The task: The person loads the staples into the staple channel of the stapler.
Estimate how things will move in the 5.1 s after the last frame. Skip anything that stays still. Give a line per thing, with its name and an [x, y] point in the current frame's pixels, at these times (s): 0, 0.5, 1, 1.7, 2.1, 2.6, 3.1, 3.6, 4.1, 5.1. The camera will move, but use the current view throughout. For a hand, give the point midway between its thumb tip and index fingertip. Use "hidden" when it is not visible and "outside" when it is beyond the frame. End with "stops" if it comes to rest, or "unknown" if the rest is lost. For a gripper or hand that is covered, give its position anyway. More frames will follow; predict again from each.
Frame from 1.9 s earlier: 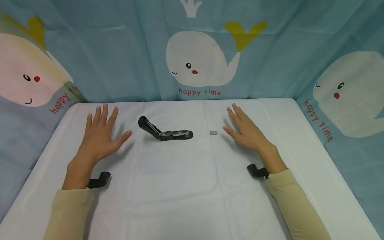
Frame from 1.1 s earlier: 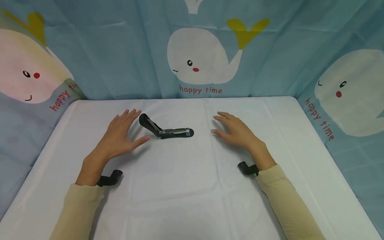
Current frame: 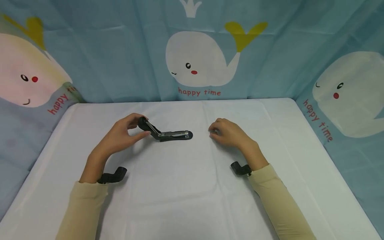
silver strip of staples: [214, 132] [213, 133] [209, 133] [193, 129] [187, 129] [184, 132] stops
right hand: [207, 134] [209, 135] [205, 133] [188, 130] [181, 131] [178, 133] stops

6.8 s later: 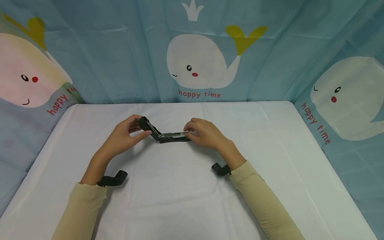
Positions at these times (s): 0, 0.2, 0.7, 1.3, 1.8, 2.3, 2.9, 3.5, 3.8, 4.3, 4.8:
black stapler: [166, 135] [166, 135] [166, 136] [167, 135] [167, 135] [168, 135] [169, 134] [170, 134] [171, 134] [172, 134] [174, 133]
left hand: [144, 128] [144, 128] [145, 128] [146, 128] [147, 127] [149, 127] [151, 127] [154, 126] [156, 125] [160, 126] [165, 126]

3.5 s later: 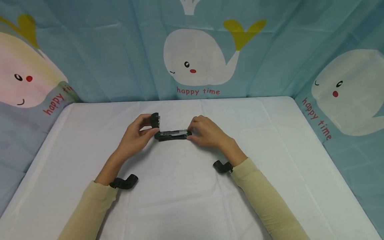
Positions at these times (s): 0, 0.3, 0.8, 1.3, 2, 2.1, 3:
black stapler: [169, 133] [169, 132] [171, 133] [173, 131] [173, 131] [173, 131] [177, 132]
left hand: [152, 124] [153, 124] [158, 124] [163, 125] [167, 126] [168, 127] [173, 131]

